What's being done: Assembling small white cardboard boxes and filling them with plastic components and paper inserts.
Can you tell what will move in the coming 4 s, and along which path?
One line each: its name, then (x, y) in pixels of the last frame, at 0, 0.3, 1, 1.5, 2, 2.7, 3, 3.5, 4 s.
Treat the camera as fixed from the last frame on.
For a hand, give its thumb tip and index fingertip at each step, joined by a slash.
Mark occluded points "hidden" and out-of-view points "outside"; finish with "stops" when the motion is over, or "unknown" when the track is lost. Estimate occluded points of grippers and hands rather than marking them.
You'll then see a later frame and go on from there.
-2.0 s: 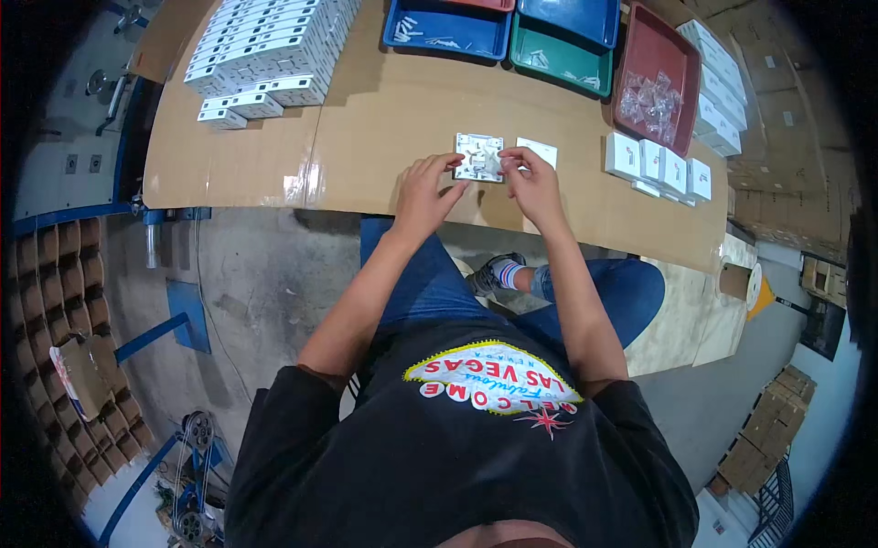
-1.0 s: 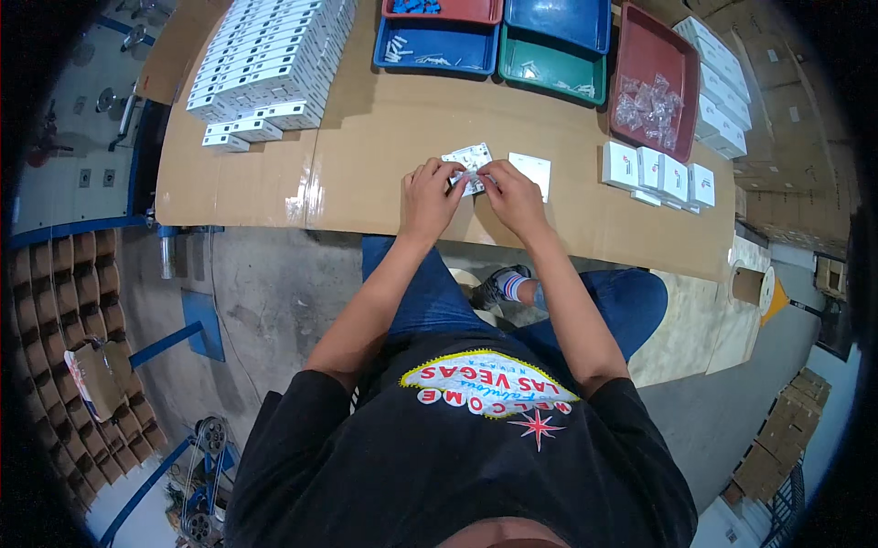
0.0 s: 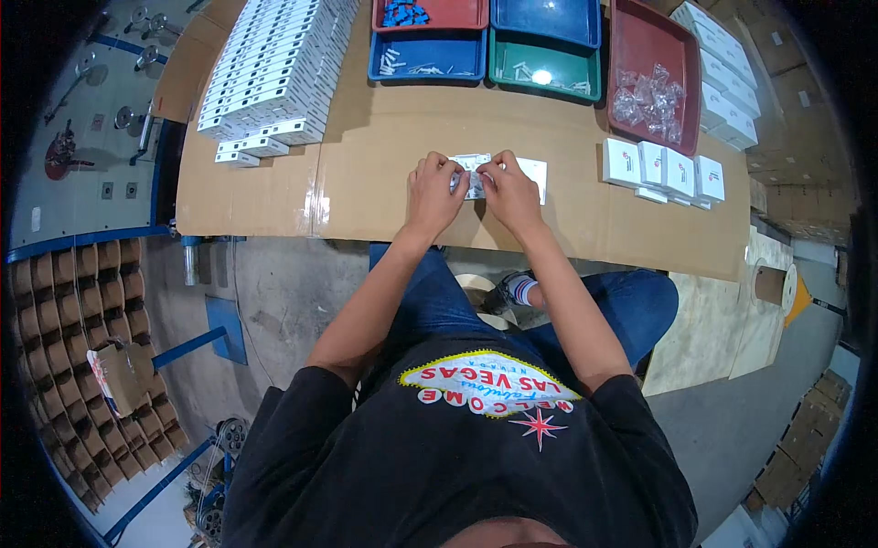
left hand: (466, 176)/(460, 170) (465, 177)/(458, 171) (467, 183)/(466, 173) (465, 177)/(461, 157) (464, 190)/(455, 153) (469, 183)/(455, 150) (465, 174)/(455, 156) (465, 174)/(455, 159) (472, 196)/(451, 148)
right hand: (484, 179)/(481, 173) (483, 184)/(480, 178) (486, 185)/(486, 179) (488, 199)/(484, 184) (482, 196)/(480, 182) (487, 200)/(479, 180) (489, 197)/(481, 181) (489, 199)/(483, 183) (504, 185)/(500, 173)

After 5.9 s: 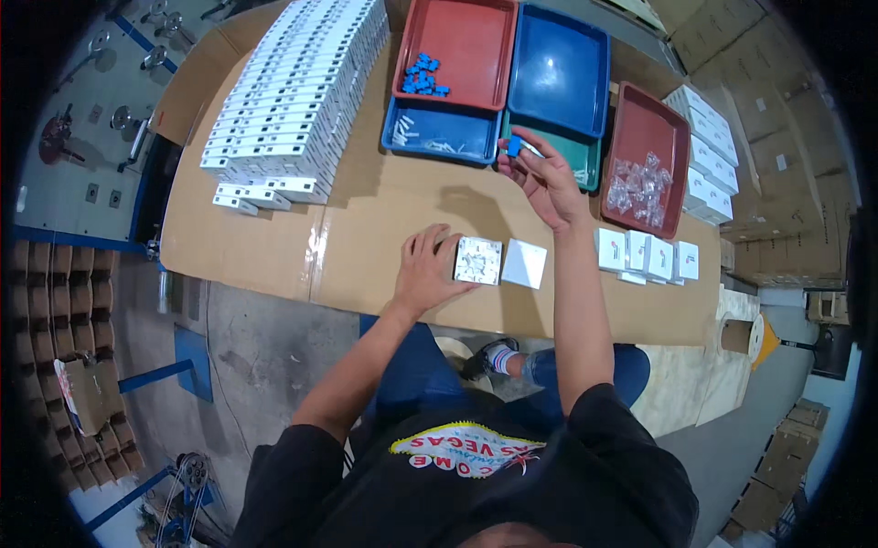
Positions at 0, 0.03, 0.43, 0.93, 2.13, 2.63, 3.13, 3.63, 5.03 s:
white square plastic box base: (477, 260) (477, 260) (478, 259) (472, 262) (467, 265) (476, 263) (476, 258) (491, 307) (500, 312)
white square lid with logo: (524, 263) (524, 263) (524, 263) (524, 263) (524, 263) (524, 263) (524, 269) (582, 307) (528, 341)
small blue connector with white sleeve: (516, 145) (518, 153) (503, 221) (475, 238) (471, 239) (470, 236) (459, 236) (469, 281) (503, 276)
left hand: (476, 286)/(460, 239) (475, 285)/(460, 238) (476, 282)/(460, 232) (479, 284)/(460, 233) (479, 284)/(461, 232) (477, 283)/(458, 233) (467, 277)/(451, 228) (460, 288)/(475, 266) (484, 286)/(517, 272)
right hand: (525, 149)/(513, 128) (531, 157)/(517, 136) (509, 229)/(505, 207) (475, 247)/(475, 229) (473, 248)/(471, 233) (473, 241)/(472, 224) (520, 270)/(543, 254) (583, 286)/(574, 272) (510, 345)/(517, 293)

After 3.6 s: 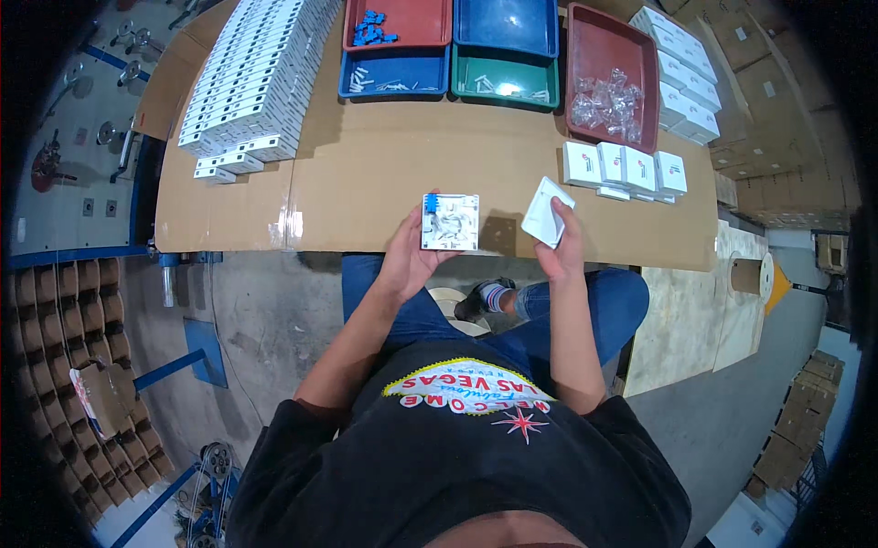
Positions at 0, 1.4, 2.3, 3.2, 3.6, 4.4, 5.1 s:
white square plastic box base: (450, 222) (448, 219) (444, 220) (463, 222) (475, 224) (479, 241) (469, 245)
white square lid with logo: (547, 212) (445, 228) (443, 229) (453, 224) (470, 241) (471, 257) (464, 237)
small blue connector with white sleeve: (431, 204) (456, 187) hidden hidden hidden hidden hidden
left hand: (420, 210)/(436, 190) (435, 198)/(473, 185) (441, 200)/(474, 184) (458, 223)/(462, 200) (459, 246)/(461, 213) (469, 263)/(470, 224) (463, 249)/(463, 227)
right hand: (554, 200)/(546, 189) (470, 256)/(463, 195) (468, 260)/(461, 200) (482, 239)/(500, 184) (496, 253)/(497, 229) (500, 250)/(506, 218) (489, 249)/(496, 220)

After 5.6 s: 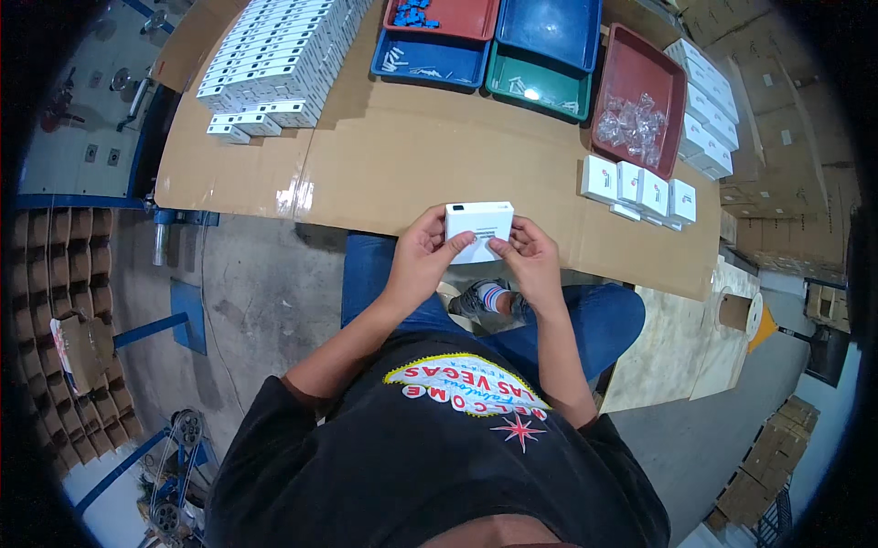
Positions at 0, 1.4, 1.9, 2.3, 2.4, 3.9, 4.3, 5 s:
white square plastic box base: (479, 232) (284, 128) (280, 125) stops
white square lid with logo: (479, 210) (284, 122) stops
white square box with logo: (599, 178) (599, 178) (599, 178) (599, 178) (599, 178) (556, 212) (509, 234) (496, 225)
left hand: (469, 238)/(465, 210) (375, 236)/(375, 240) (377, 240)/(376, 242) (373, 237)/(374, 242) (364, 238)/(367, 244) (504, 266)/(501, 200) (510, 243)/(507, 185) (459, 196)/(506, 215)
right hand: (488, 241)/(494, 215) (319, 134)/(334, 122) (312, 131)/(330, 125) (351, 138)/(367, 142) (399, 150)/(413, 157) (548, 206)/(552, 181) (540, 220)/(530, 207) (496, 274)/(503, 213)

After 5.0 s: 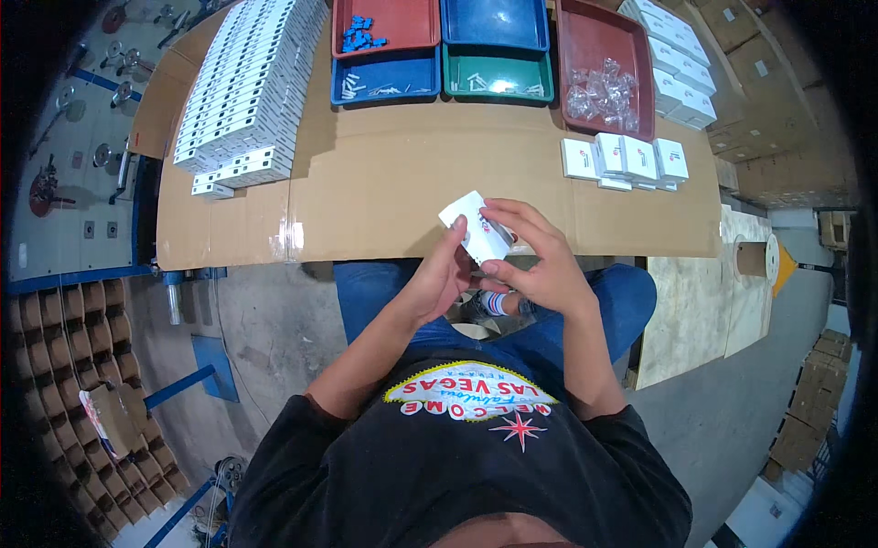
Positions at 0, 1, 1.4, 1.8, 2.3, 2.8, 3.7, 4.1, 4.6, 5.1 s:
white square box with logo: (476, 229) (480, 229) (485, 232) (479, 234) (478, 237) (483, 238) (477, 247) (473, 247) (484, 260) (481, 263)
left hand: (436, 208)/(490, 215) (464, 218)/(484, 213) (473, 232)/(490, 216) (469, 237)/(489, 227) (462, 237)/(488, 233) (477, 242)/(499, 235) (483, 286)/(449, 200) (486, 295)/(443, 195) (494, 311)/(475, 223) (494, 309)/(467, 228)
right hand: (488, 278)/(483, 215) (474, 258)/(473, 206) (479, 259)/(474, 210) (484, 266)/(470, 222) (482, 266)/(468, 228) (496, 259)/(481, 231) (494, 260)/(484, 210) (478, 286)/(480, 205) (484, 298)/(476, 240) (486, 297)/(471, 242)

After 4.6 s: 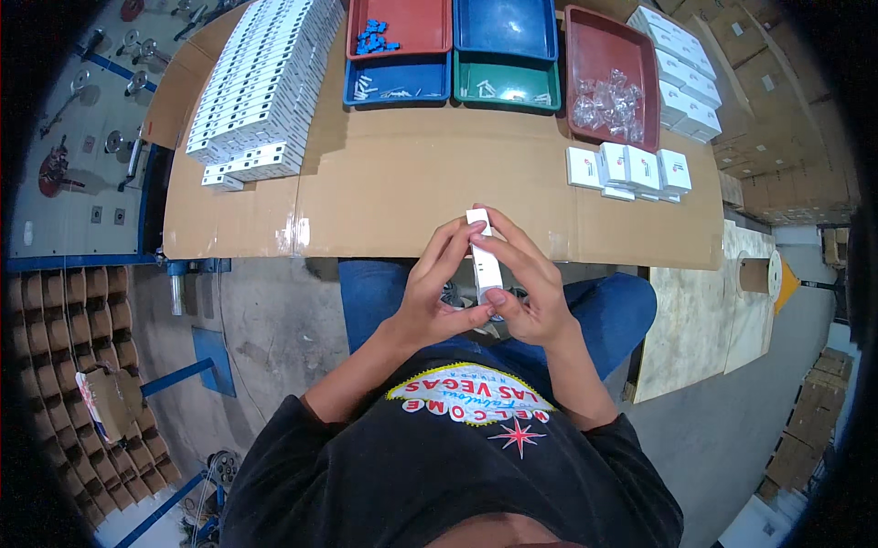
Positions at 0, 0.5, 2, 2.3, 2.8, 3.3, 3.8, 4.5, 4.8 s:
white square box with logo: (484, 258) (481, 260) (449, 240) (472, 249) (473, 220) (498, 228) (496, 245) (504, 258) (506, 258)
left hand: (493, 310)/(477, 222) (493, 307)/(469, 226) (424, 223)/(404, 198) (430, 191)/(465, 194) (448, 221)/(468, 195) (494, 273)/(488, 197) (491, 297)/(471, 212) (515, 325)/(485, 226) (520, 326)/(487, 226)
right hand: (483, 293)/(477, 237) (484, 293)/(473, 239) (455, 284)/(462, 229) (493, 295)/(500, 200) (510, 247)/(513, 196) (493, 255)/(512, 194) (491, 284)/(495, 222) (516, 307)/(497, 245) (524, 306)/(500, 247)

